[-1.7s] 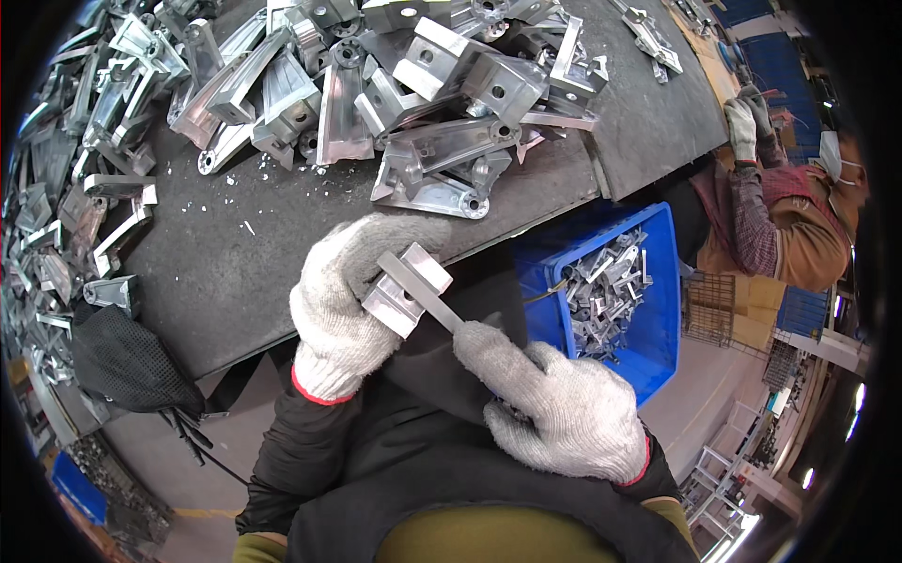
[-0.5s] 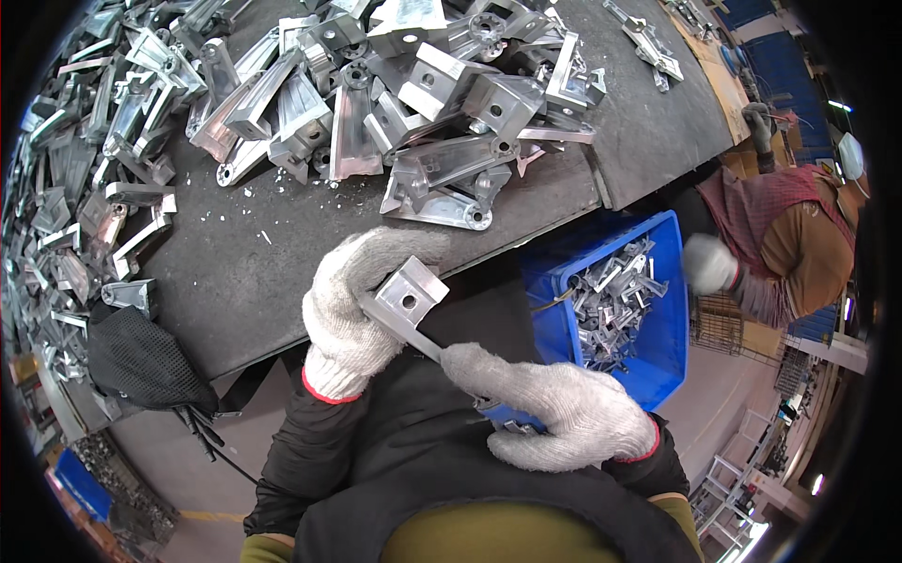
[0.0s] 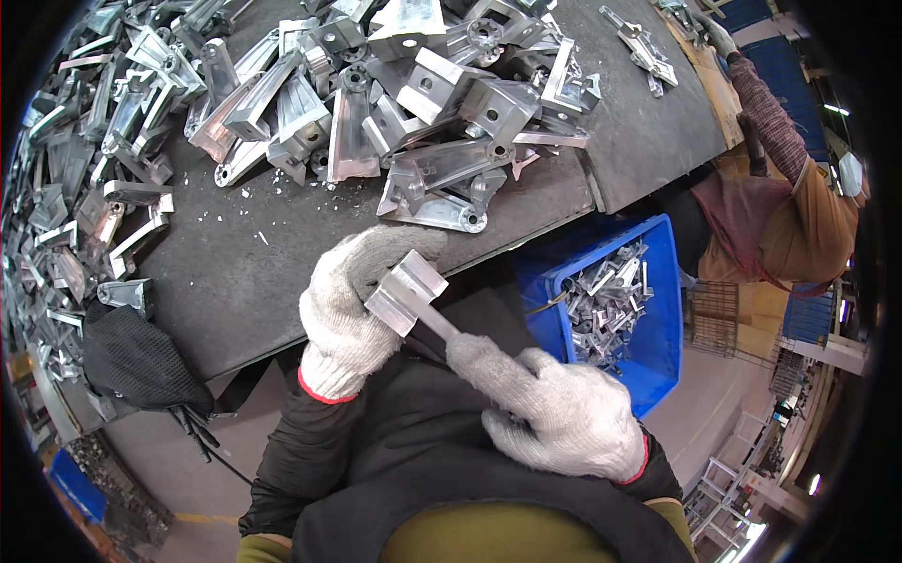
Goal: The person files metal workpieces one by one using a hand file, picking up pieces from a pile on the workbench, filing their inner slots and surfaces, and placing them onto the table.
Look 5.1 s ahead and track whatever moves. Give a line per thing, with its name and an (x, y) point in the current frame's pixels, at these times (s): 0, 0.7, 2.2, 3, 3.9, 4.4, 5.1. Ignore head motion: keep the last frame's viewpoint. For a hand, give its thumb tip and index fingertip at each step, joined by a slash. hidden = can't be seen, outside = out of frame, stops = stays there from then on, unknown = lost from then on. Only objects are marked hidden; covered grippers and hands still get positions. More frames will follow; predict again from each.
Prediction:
hand file with blue handle: (454, 335) (495, 306) (481, 360) (476, 364) (452, 373) (479, 348) (510, 323)
silver metal bracket: (406, 293) (426, 270) (393, 291) (391, 293) (383, 296) (395, 286) (404, 271)
left hand: (411, 289)/(384, 233) (425, 270)/(434, 229) (401, 283)/(383, 231) (401, 286)/(377, 231) (329, 269)/(373, 228) (404, 275)/(397, 230) (416, 260)/(422, 223)
right hand: (497, 424)/(461, 357) (520, 364)/(466, 317) (519, 413)/(468, 371) (517, 415)/(461, 384) (495, 447)/(453, 384) (512, 411)/(472, 366) (529, 377)/(485, 343)

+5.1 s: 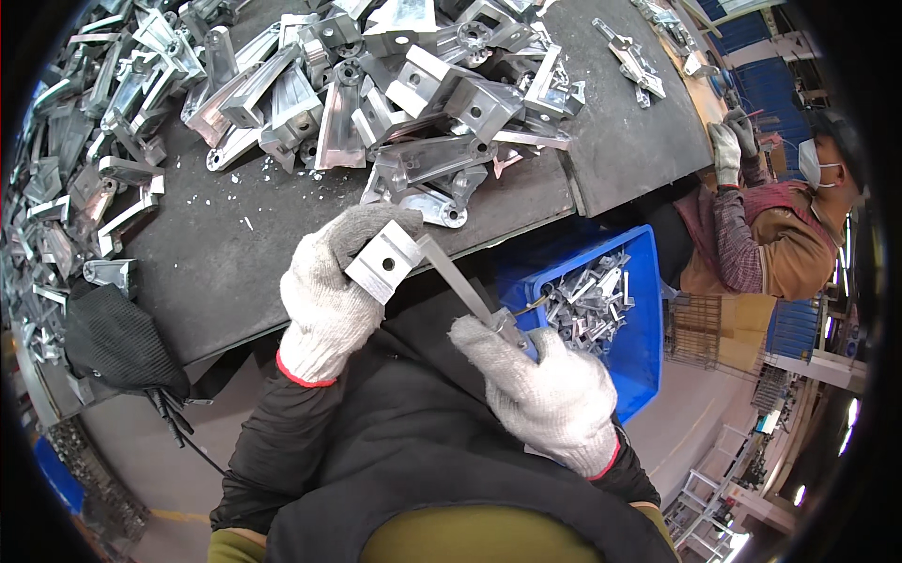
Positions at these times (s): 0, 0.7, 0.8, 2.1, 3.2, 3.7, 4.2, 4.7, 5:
hand file with blue handle: (488, 318) (483, 323) (486, 313) (449, 262) (455, 297) (455, 316) (397, 314) (404, 305) (387, 337)
silver metal bracket: (385, 262) (391, 257) (388, 255) (630, 64) stops
silver metal bracket: hidden hidden hidden hidden (336, 249) (341, 264) (352, 272) stops
left hand: (396, 250)/(404, 214) (398, 245)/(407, 216) (394, 243)/(403, 212) (550, 61)/(551, 65) (326, 255)/(335, 204) (393, 260)/(367, 209) (406, 268)/(381, 232) (403, 274)/(378, 236) (401, 274)/(380, 237)
right hand: (505, 374)/(462, 336) (507, 371)/(462, 332) (504, 371)/(459, 330) (465, 331)/(436, 252) (456, 391)/(467, 283) (453, 419)/(471, 293) (449, 394)/(407, 323) (459, 389)/(409, 320) (453, 423)/(388, 325)

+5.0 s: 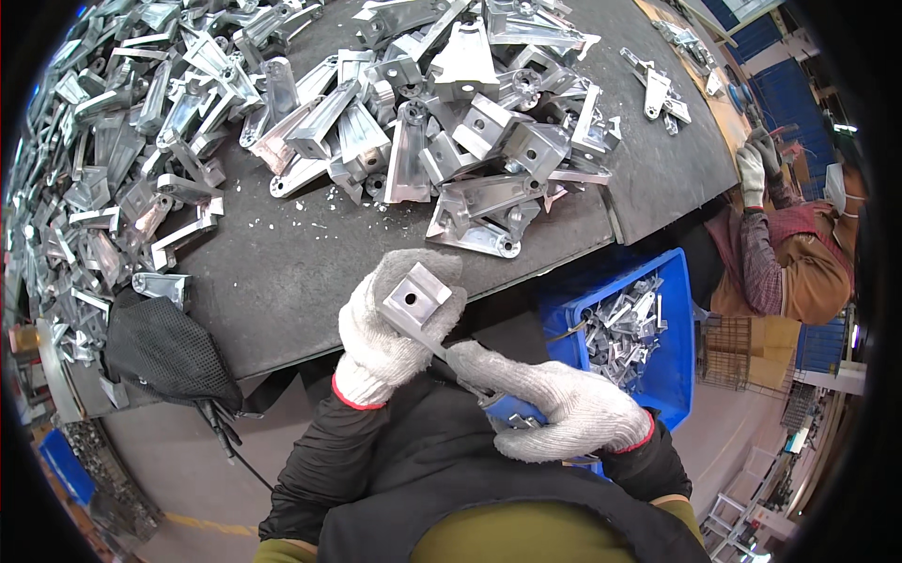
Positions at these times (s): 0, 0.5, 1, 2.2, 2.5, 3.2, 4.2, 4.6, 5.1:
hand file with blue handle: (450, 358) (466, 330) (461, 328) (505, 316) (508, 304) (482, 364) (477, 353) (490, 356) (518, 325)
silver metal bracket: (414, 298) (415, 298) (417, 295) (430, 273) (433, 272) (404, 295) (402, 290) (410, 285) (429, 266)
left hand: (458, 301)/(440, 267) (455, 299)/(434, 265) (465, 295)/(439, 262) (473, 283)/(451, 238) (472, 284)/(450, 245) (458, 288)/(435, 258) (455, 287)/(433, 260) (462, 286)/(441, 254) (470, 277)/(446, 233)
right hand: (506, 435)/(452, 346) (505, 420)/(462, 340) (507, 414)/(468, 342) (535, 368)/(487, 328) (537, 366)/(488, 320) (516, 406)/(475, 369) (508, 428)/(473, 377) (520, 404)/(479, 360) (532, 369)/(494, 333)

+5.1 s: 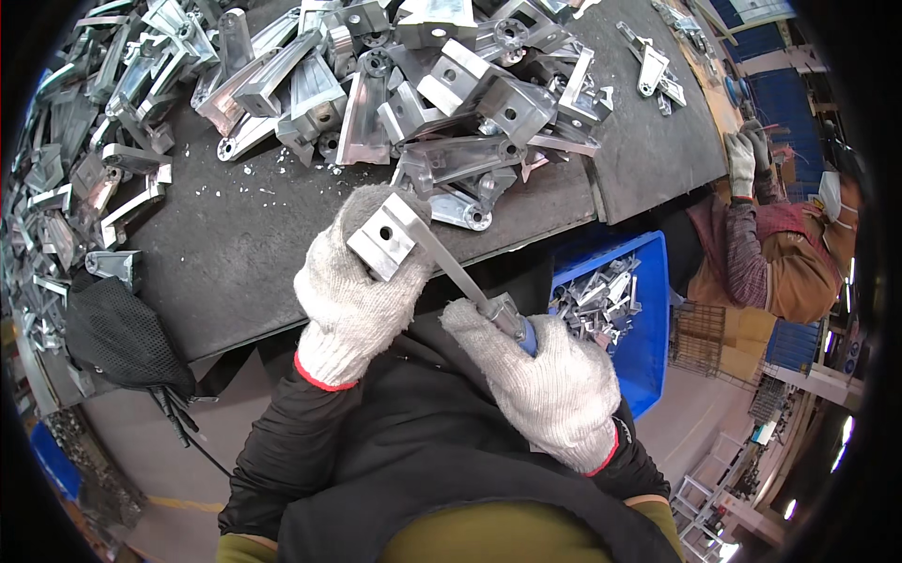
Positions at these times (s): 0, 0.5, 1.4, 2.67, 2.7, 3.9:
hand file with blue handle: (486, 305) (487, 301) (450, 302) (488, 304) (491, 304) (410, 332)
silver metal bracket: (388, 236) (388, 235) (653, 107) stops
silver metal bracket: hidden hidden hidden (343, 247) (337, 251) (365, 277)
left hand: (434, 250)/(408, 200) (432, 248)/(404, 197) (668, 117)/(653, 91) (408, 284)/(349, 182) (407, 277)/(344, 176) (420, 277)/(386, 237)
right hand: (501, 354)/(459, 315) (509, 355)/(462, 313) (450, 364)/(442, 265) (484, 404)/(501, 294) (483, 406)/(502, 295) (467, 425)/(432, 336)

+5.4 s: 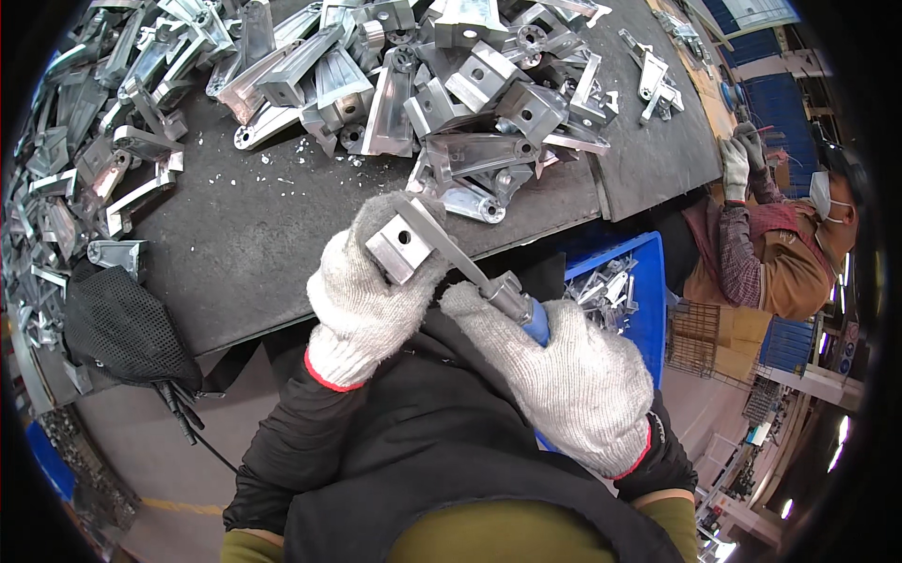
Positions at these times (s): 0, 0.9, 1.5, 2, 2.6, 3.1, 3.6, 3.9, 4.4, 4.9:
hand file with blue handle: (488, 287) (464, 334) (443, 356) (461, 317) (488, 290) (451, 322) (449, 287) (477, 303) (515, 324) (479, 308)
silver metal bracket: (404, 241) (366, 252) (361, 262) (363, 258) (373, 247) (534, 211) (639, 28) (625, 37) stops
silver metal bracket: (462, 201) (462, 201) (462, 201) (462, 201) (462, 201) (462, 201) (462, 201) (462, 201) (380, 199) (350, 204)
left hand: (452, 251)/(416, 197) (434, 249)/(396, 211) (436, 254)/(398, 213) (433, 250)/(397, 214) (433, 241)/(403, 207) (650, 251)/(619, 191) (689, 66)/(674, 56) (471, 245)/(489, 205) (446, 293)/(428, 255) (372, 235)/(331, 183)
right hand: (525, 349)/(461, 300) (504, 388)/(456, 341) (491, 434)/(450, 357) (495, 389)/(457, 334) (506, 349)/(469, 302) (454, 374)/(439, 310) (474, 356)/(450, 284) (511, 377)/(483, 302) (514, 406)/(514, 329) (486, 405)/(485, 310)

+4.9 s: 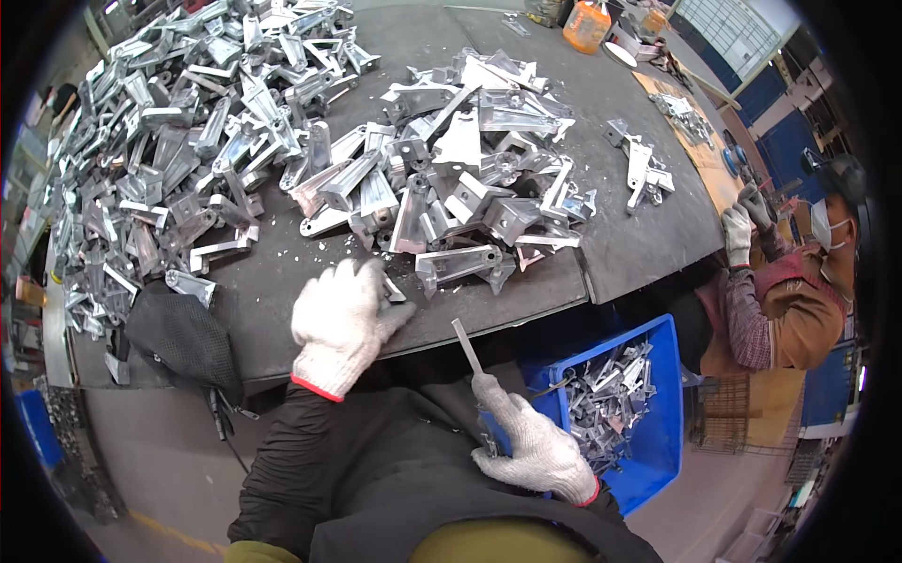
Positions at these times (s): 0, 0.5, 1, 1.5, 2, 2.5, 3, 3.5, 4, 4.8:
hand file with blue handle: (481, 376) (511, 360) (471, 384) (473, 398) (454, 371) (455, 367) (460, 390) (458, 389) (457, 398) (454, 411)
silver metal bracket: (385, 287) (354, 305) (390, 331) (411, 342) (417, 340) (417, 341) (415, 337) stops
left hand: (399, 313)/(372, 269) (384, 314)/(375, 263) (433, 337)/(422, 294) (430, 330)/(418, 282) (433, 327)/(433, 301) (437, 336)/(434, 303) (431, 328)/(431, 299) (431, 329)/(428, 297) (428, 328)/(427, 297) (425, 320)/(428, 297)
right hand: (482, 458)/(486, 378) (493, 453)/(525, 347) (482, 457)/(484, 379) (479, 462)/(484, 395) (473, 452)/(463, 384) (474, 448)/(462, 381) (480, 448)/(457, 397) (478, 457)/(459, 397) (480, 455)/(454, 402) (475, 478)/(456, 410)

